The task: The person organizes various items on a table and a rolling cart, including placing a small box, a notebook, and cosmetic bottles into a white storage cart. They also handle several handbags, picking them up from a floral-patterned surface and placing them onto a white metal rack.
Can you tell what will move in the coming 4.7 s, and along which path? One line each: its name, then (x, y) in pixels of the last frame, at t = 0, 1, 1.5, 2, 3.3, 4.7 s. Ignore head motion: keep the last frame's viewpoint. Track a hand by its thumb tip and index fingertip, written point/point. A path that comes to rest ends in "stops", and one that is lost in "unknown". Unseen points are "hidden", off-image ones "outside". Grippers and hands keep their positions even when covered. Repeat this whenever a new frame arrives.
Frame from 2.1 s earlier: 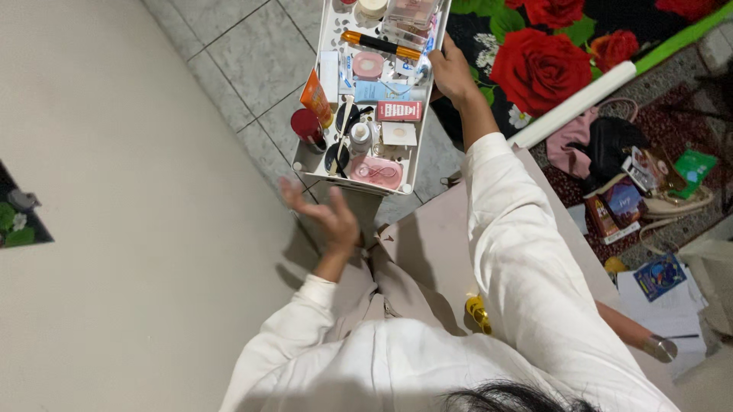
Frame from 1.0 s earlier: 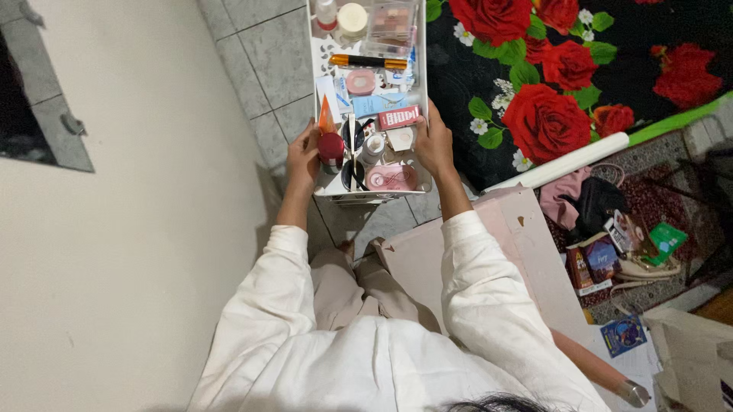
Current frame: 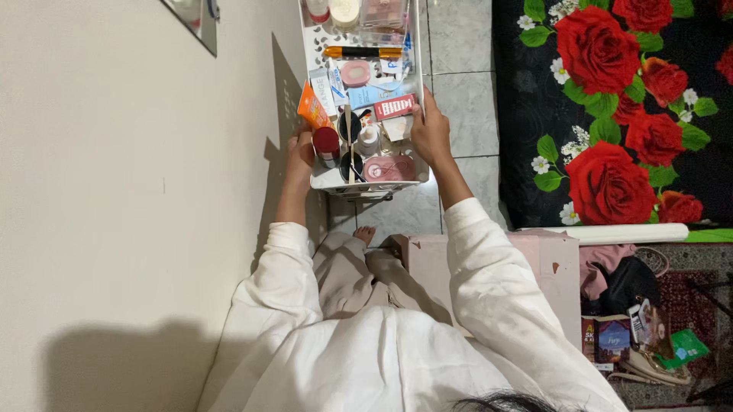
large white rolled sheet: (607, 235) (607, 235) (607, 235) (607, 235) (607, 235) (640, 238)
left hand: (309, 126)/(317, 120) (523, 187)/(534, 127) (518, 188)/(545, 135) (574, 182)/(609, 119) outside (627, 212)/(635, 203)
right hand: (416, 104)/(420, 81) (554, 185)/(606, 175) (567, 219)/(617, 223) (595, 189)/(649, 184) outside (580, 238)/(573, 251)

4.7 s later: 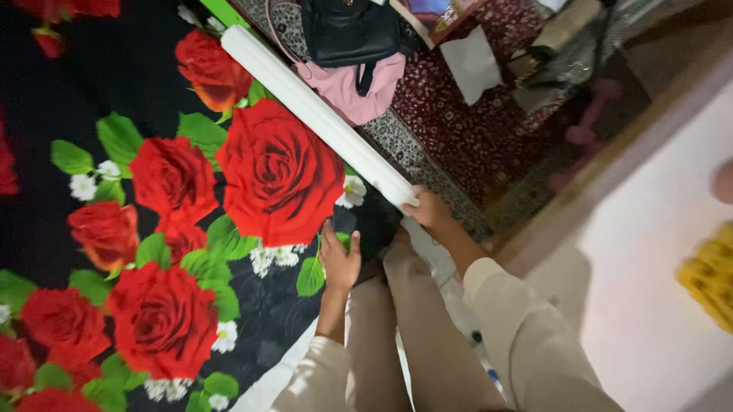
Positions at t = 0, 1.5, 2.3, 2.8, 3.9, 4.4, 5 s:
large white rolled sheet: (318, 117) (330, 140) outside outside outside outside outside
left hand: (357, 232)/(326, 219) (395, 250)/(385, 219) outside outside unknown
right hand: (402, 205)/(416, 188) (401, 367)/(405, 285) outside outside unknown

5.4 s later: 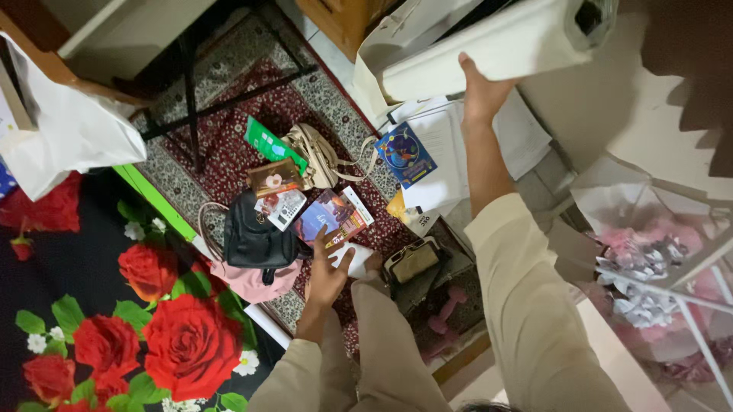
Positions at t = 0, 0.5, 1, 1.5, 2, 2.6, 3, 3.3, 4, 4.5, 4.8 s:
large white rolled sheet: (498, 48) (474, 51) stops
white scrap of paper: (357, 259) (357, 259) (357, 259) (357, 259) (357, 259) (355, 256) (335, 238) (322, 208) stops
small white paper roll: (268, 325) (268, 325) (268, 325) (268, 325) (268, 325) (268, 325) (268, 325) (268, 325) (268, 325) (276, 337) (262, 349)
left hand: (353, 250)/(325, 225) (357, 249)/(328, 231) (322, 294)/(290, 285) (302, 319)/(275, 306) (300, 298)/(289, 289) (317, 292)/(305, 282) (308, 287)/(291, 279) (284, 292)/(275, 290) (264, 329)/(249, 333) (274, 319)/(264, 324) (266, 337)/(254, 335)
right hand: (463, 59)/(513, 53) (443, 88)/(464, 65) (345, 206)/(344, 194) (356, 255)/(359, 249) (349, 278)/(357, 278) (365, 270)/(362, 272) (340, 238)/(341, 245) (323, 217)/(340, 208) (235, 299)/(223, 293) (237, 297)/(230, 296) (238, 312)/(231, 311)

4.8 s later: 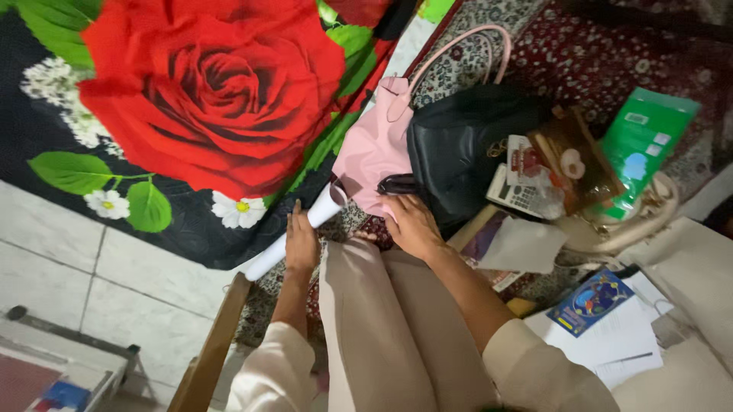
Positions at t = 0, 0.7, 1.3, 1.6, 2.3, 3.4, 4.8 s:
small white paper roll: (292, 235) outside outside outside outside outside outside
left hand: (311, 230)/(306, 211) outside outside outside outside outside (554, 318)/(574, 301)

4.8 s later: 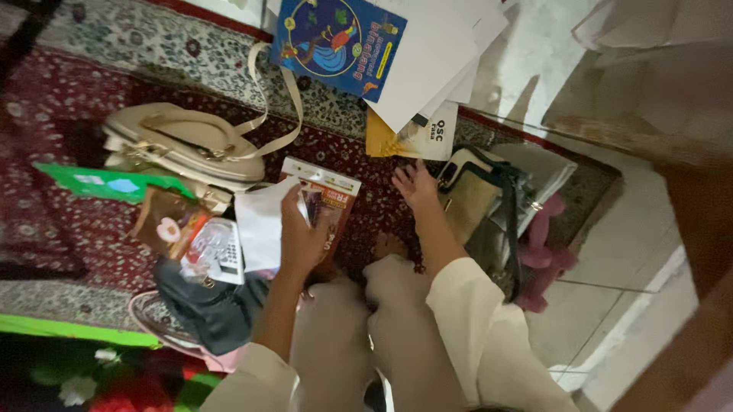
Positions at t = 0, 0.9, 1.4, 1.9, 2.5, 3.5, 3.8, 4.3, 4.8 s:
yellow and white packet: (411, 132) (414, 129) outside outside outside stops
beige handbag with black trim: (472, 200) (472, 200) (472, 200) (472, 200) hidden (458, 211) (462, 259) outside hidden
left hand: (325, 212)/(295, 186) (298, 303)/(232, 263) (49, 267)/outside (146, 202)/(5, 190) (299, 270)/(191, 196) (407, 294)/(388, 253) (420, 338)/(409, 302) unknown
right hand: (420, 161)/(418, 165) (424, 180)/(434, 179) outside outside (458, 174)/(448, 160) (447, 238)/(463, 228) (456, 282)/(455, 275) outside unknown

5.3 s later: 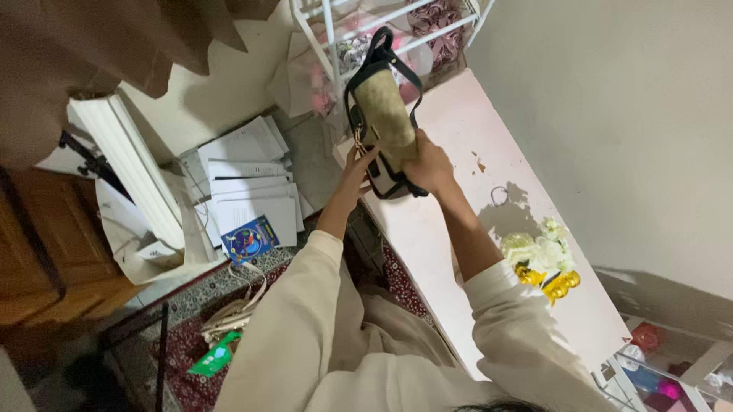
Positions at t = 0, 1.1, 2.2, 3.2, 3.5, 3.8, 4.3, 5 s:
beige handbag with black trim: (384, 124) (339, 24) hidden hidden hidden hidden (349, 37) (349, 37)
grey quilted handbag: (361, 232) (361, 232) (361, 232) (357, 234) (328, 240) (305, 237) (344, 200) (441, 79)
left hand: (378, 147)/(356, 143) (334, 71)/(308, 58) (344, 214)/(316, 209) (330, 264)/(310, 262) (328, 269)/(307, 266) (317, 282)/(304, 276) (337, 247)/(321, 240) (400, 135)/(370, 122)
right hand: (408, 164)/(417, 130) (339, 28)/(348, 8) (363, 199)/(364, 190) (367, 249)/(370, 253) (343, 256)/(348, 255) (328, 263)/(337, 261) (363, 259)/(378, 229) (468, 109)/(472, 80)

